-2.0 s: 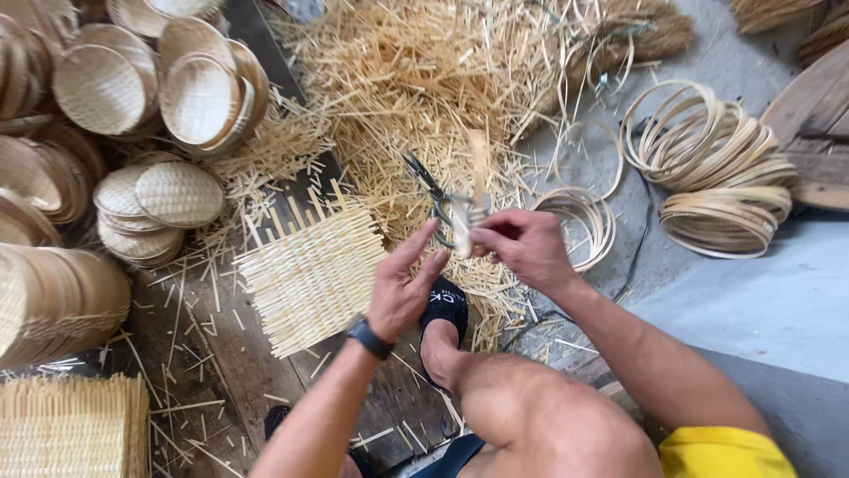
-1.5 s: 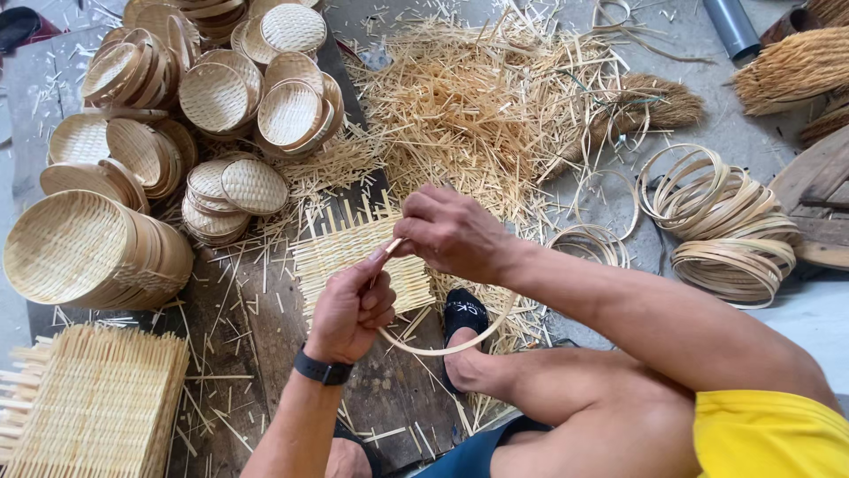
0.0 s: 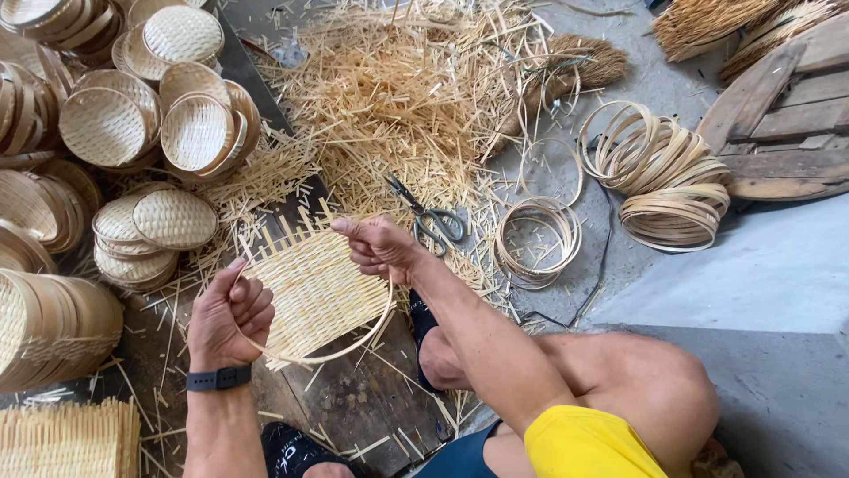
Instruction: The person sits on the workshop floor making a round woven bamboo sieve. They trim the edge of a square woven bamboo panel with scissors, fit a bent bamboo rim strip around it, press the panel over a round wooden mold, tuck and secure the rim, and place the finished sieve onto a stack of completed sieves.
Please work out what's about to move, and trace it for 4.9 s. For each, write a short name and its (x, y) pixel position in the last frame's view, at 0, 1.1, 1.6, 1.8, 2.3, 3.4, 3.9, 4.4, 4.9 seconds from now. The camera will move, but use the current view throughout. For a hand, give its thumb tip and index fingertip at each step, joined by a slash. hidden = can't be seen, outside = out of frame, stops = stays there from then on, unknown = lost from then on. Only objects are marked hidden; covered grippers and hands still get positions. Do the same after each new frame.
woven bamboo panel: (316, 288) (316, 288) (316, 288) (316, 288) (316, 288) (325, 290) (331, 293) (331, 285) (320, 320)
bamboo rim hoop: (313, 295) (330, 289) (329, 288) (329, 289) (332, 291) (329, 293) (331, 296) (324, 310) (318, 323)
left hand: (236, 257)/(233, 293) (286, 306)/(279, 302) (286, 301)/(275, 296) (286, 302)/(277, 297) (290, 298)/(282, 294) (311, 250)/(311, 249) (308, 247)/(311, 258) (345, 301)/(333, 289) (306, 365)/(304, 354)
right hand: (341, 224)/(370, 239) (371, 267)/(371, 255) (370, 259)/(368, 251) (370, 260)/(370, 253) (363, 260)/(367, 251) (322, 268)/(315, 250) (320, 235)/(316, 240) (468, 218)/(472, 218) (437, 253)/(447, 226)

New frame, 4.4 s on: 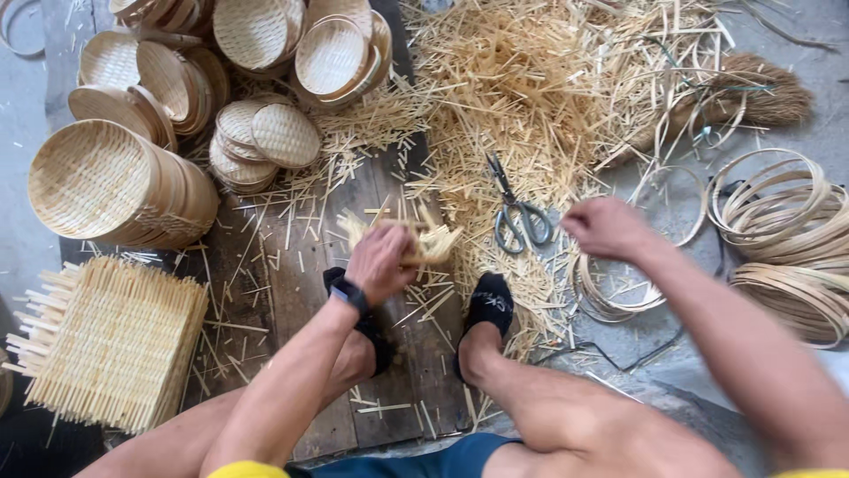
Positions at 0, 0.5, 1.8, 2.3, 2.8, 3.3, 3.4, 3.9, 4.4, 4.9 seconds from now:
woven bamboo panel: (405, 244) (379, 272) (410, 256) (407, 259) (403, 257) (400, 259) (400, 261) (396, 260) (391, 249) (397, 246)
bamboo rim hoop: (387, 264) (376, 273) (406, 257) (406, 259) (403, 257) (400, 259) (400, 261) (396, 260) (394, 250) (398, 248)
large metal scissors: (511, 203) (510, 204) (469, 234) (471, 234) (468, 232) stops
round wooden mold: hidden (375, 274) (406, 257) (406, 259) (403, 257) (400, 259) (400, 261) (396, 260) (394, 250) (398, 248)
left hand: (412, 264)/(407, 249) (354, 309)/(356, 298) (428, 271)/(396, 222) (419, 286)/(413, 227) (429, 271)/(402, 221) (416, 287)/(424, 232) (411, 290)/(426, 236) (424, 281)/(403, 225) (423, 279)/(404, 223) (427, 272)/(406, 221)
right hand: (564, 224)/(566, 226) (511, 247)/(531, 223) (492, 240)/(499, 232) (490, 238)/(501, 232) (485, 248)/(499, 229) (477, 247)/(493, 229) (481, 243)/(490, 229) (482, 240)/(489, 228) stops

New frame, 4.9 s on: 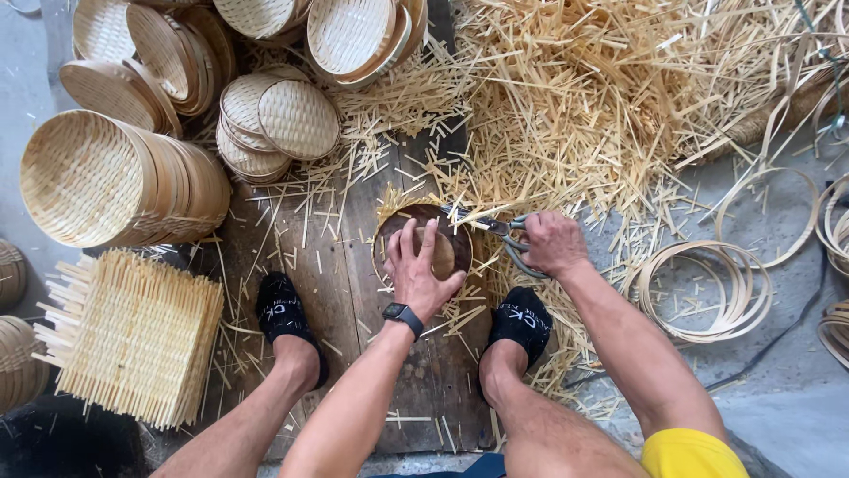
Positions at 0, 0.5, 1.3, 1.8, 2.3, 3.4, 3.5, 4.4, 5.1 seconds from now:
woven bamboo panel: (424, 244) (433, 249) (434, 260) (444, 264) (444, 263) (439, 256) (433, 252) (404, 247) (268, 152)
bamboo rim hoop: (426, 247) (433, 252) (434, 260) (444, 264) (444, 263) (439, 256) (433, 252) (404, 247) (268, 152)
large metal scissors: (501, 228) (499, 223) (529, 220) (556, 203) stops
round wooden mold: (426, 247) (433, 252) (434, 260) (443, 266) (442, 264) (439, 256) (433, 252) (523, 263) (522, 266)
left hand: (456, 276)/(436, 220) (451, 292)/(461, 243) (445, 300)/(461, 251) (441, 212)/(434, 209) (402, 204)/(395, 199) (422, 287)/(425, 285) (411, 281)/(412, 273) (360, 201)/(367, 218) (286, 237)/(296, 213)
right hand: (521, 234)/(534, 224) (512, 241)/(533, 219) (542, 227)/(560, 232) (479, 251)/(484, 241) (484, 261)/(492, 255) (478, 277)/(479, 280) (475, 274)/(477, 271) (553, 273)/(527, 249) (549, 276)/(528, 247)

